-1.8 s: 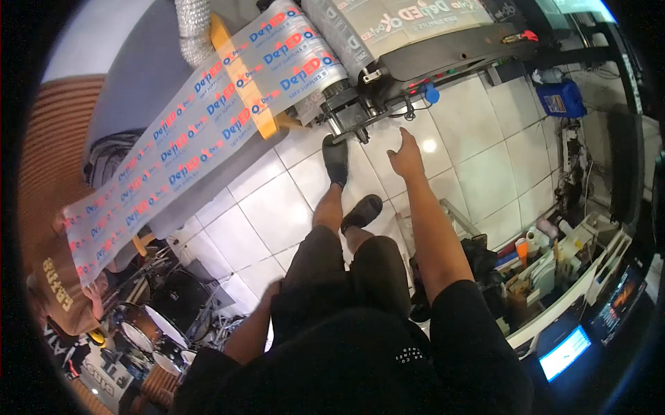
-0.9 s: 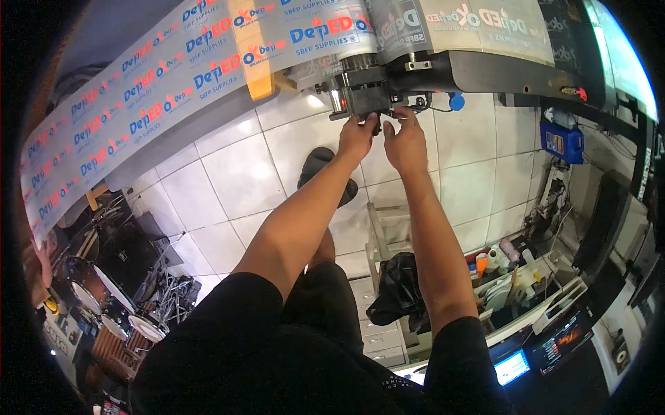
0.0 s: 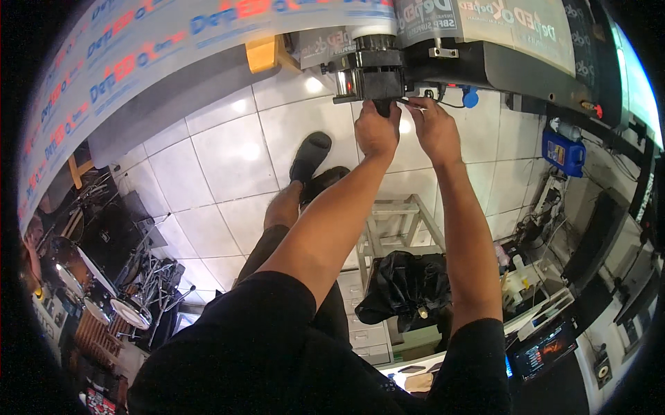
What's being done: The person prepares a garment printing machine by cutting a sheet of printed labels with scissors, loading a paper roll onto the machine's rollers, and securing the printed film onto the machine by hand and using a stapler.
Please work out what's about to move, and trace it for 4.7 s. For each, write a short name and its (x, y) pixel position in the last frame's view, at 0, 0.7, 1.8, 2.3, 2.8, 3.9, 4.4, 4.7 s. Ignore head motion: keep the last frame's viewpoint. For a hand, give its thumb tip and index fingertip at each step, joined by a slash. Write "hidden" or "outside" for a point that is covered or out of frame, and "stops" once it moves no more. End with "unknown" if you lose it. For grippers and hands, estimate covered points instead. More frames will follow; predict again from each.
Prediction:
small metal hex key: (412, 106) (408, 96) (399, 94) (403, 104) (414, 110) (385, 176) (344, 238) (359, 243)
left hand: (394, 103)/(376, 104) (390, 101)/(370, 101) (383, 106)/(378, 106) (389, 110)/(372, 108) (391, 115)/(374, 112) (345, 156)/(327, 146) (417, 106)/(414, 90) (412, 97)/(404, 89)
right hand: (412, 105)/(417, 99) (407, 98)/(409, 93) (406, 101)/(405, 95) (407, 106)/(405, 98) (410, 108)/(409, 99) (386, 166)/(396, 158) (340, 238)/(346, 232) (358, 241)/(359, 238)

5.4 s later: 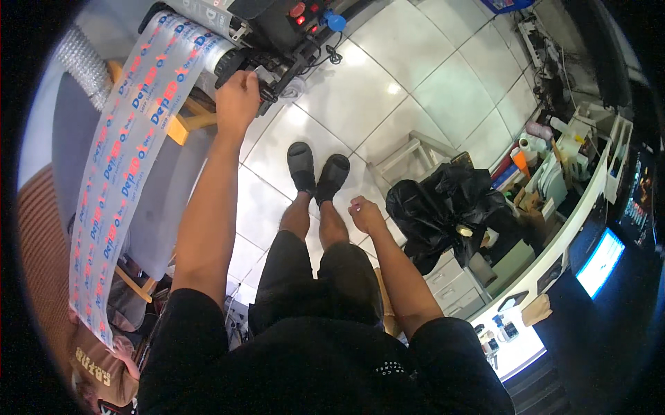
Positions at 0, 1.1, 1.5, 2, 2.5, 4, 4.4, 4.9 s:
left hand: (254, 69)/(250, 69) (261, 202)/(249, 191) (253, 301)/(247, 297) (234, 288)/(229, 278) (105, 311)/(90, 302) (273, 323)/(269, 320) (275, 326)/(274, 328) (216, 212)/(204, 210)
right hand: (352, 206)/(354, 200) (362, 202)/(366, 196) (357, 196)/(361, 186) (332, 205)/(337, 193) (308, 246)/(315, 235) (420, 242)/(426, 236) (372, 243)/(373, 237) (398, 256)/(396, 250)

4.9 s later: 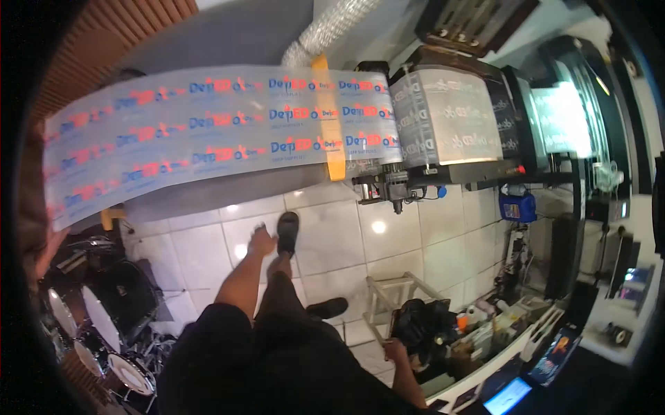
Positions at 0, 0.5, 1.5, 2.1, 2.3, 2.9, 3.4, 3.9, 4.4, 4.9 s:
translucent film sheet printed with DepED logos: (208, 122) (208, 122) (208, 122) (261, 108) (253, 117) (211, 158) (248, 140) (233, 138) (202, 154) (256, 135)
large metal scissors: hidden hidden (374, 291) (386, 284) (392, 281) (382, 259) (367, 259) (371, 255) (381, 259) (376, 261)
left hand: (274, 233)/(259, 220) (268, 158)/(258, 149) (336, 283)/(343, 280) (363, 148)/(360, 152) (333, 144)/(331, 143) (169, 181)/(172, 177) (358, 166)/(360, 172) (277, 158)/(272, 155) (191, 191)/(190, 194) (355, 150)/(354, 153)
right hand: (384, 344)/(383, 340) (335, 284)/(338, 284) (390, 285)/(373, 294) (382, 306)/(381, 307) (385, 302)/(386, 305) (383, 276)/(377, 284) (373, 280)/(370, 288) (373, 276)/(370, 285) (380, 275)/(376, 283) (380, 277)/(373, 284)

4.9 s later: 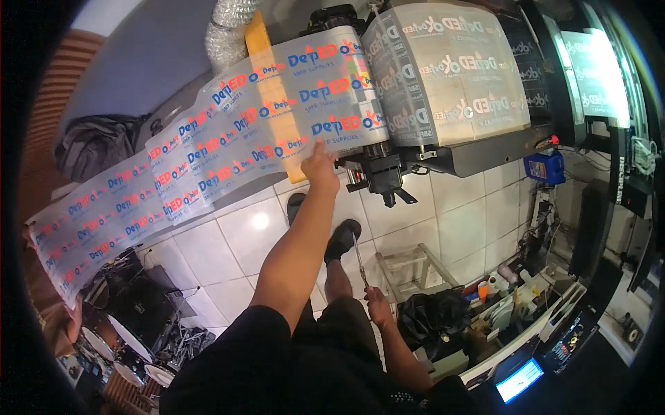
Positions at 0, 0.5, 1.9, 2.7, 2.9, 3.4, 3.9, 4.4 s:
translucent film sheet printed with DepED logos: (187, 161) (161, 178) (159, 166) (140, 185) (142, 174) stops
large metal scissors: (363, 271) (360, 270) (300, 166) (257, 132) (231, 165) (232, 123) stops
film take-up roll with color test pattern: (362, 85) (361, 86) (346, 80) (346, 80) (346, 80) (346, 80) (355, 75) (352, 74)
left hand: (318, 138)/(320, 139) (208, 175)/(209, 172) (274, 168)/(280, 161) (171, 189)/(177, 177) (136, 204)/(144, 195) (245, 124)/(251, 118) (350, 91)/(360, 96) (353, 95)/(349, 105)
right hand: (371, 285)/(366, 288) (367, 280)/(359, 277) (296, 165)/(303, 181) (242, 143)/(260, 148) (237, 189)/(248, 190) (265, 190)/(263, 180) (370, 131)/(384, 116) (360, 135)/(381, 108)

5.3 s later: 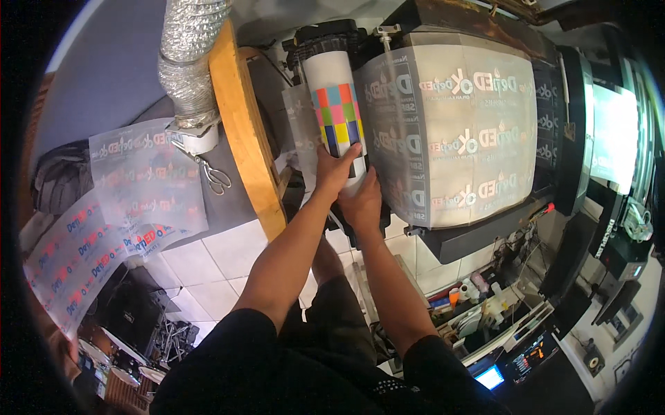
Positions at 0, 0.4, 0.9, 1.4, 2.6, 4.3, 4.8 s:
film take-up roll with color test pattern: (339, 119) (338, 119) (344, 121) (349, 134) (347, 127) (337, 139) (342, 138)
left hand: (359, 144)/(342, 141) (346, 141)/(335, 141) (364, 144)/(339, 142) (365, 157)/(349, 144) (297, 63)/(294, 56) (312, 32)/(323, 36) (313, 33)/(324, 39)
right hand: (339, 189)/(373, 163) (339, 191)/(374, 162) (341, 188)/(373, 164) (351, 150)/(367, 132) (335, 141)/(357, 120) (326, 35)/(326, 33) (334, 37)/(334, 33)

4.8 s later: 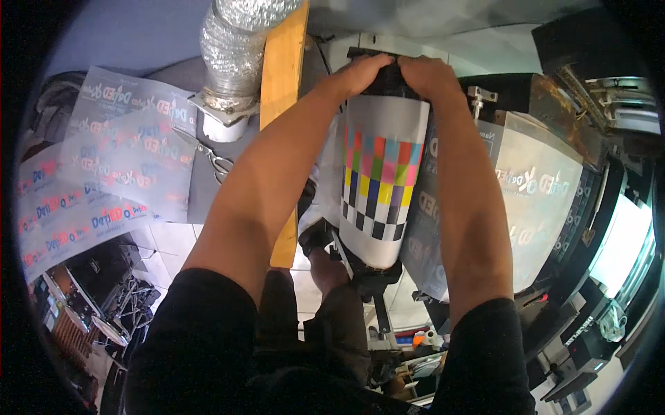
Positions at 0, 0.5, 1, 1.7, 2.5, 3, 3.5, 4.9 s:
left hand: (389, 51)/(395, 60) (336, 72)/(337, 80) (331, 80)/(329, 87) (327, 79)/(327, 81) (336, 75)/(332, 82) (342, 77)/(339, 79) (342, 75)/(331, 79) (350, 152)/(346, 144)
right hand: (410, 64)/(409, 59) (369, 59)/(402, 64) (373, 63)/(399, 67) (372, 62)/(398, 63) (374, 61)/(401, 63) (376, 63)/(402, 65) (374, 62)/(399, 65) (389, 57)/(422, 43)

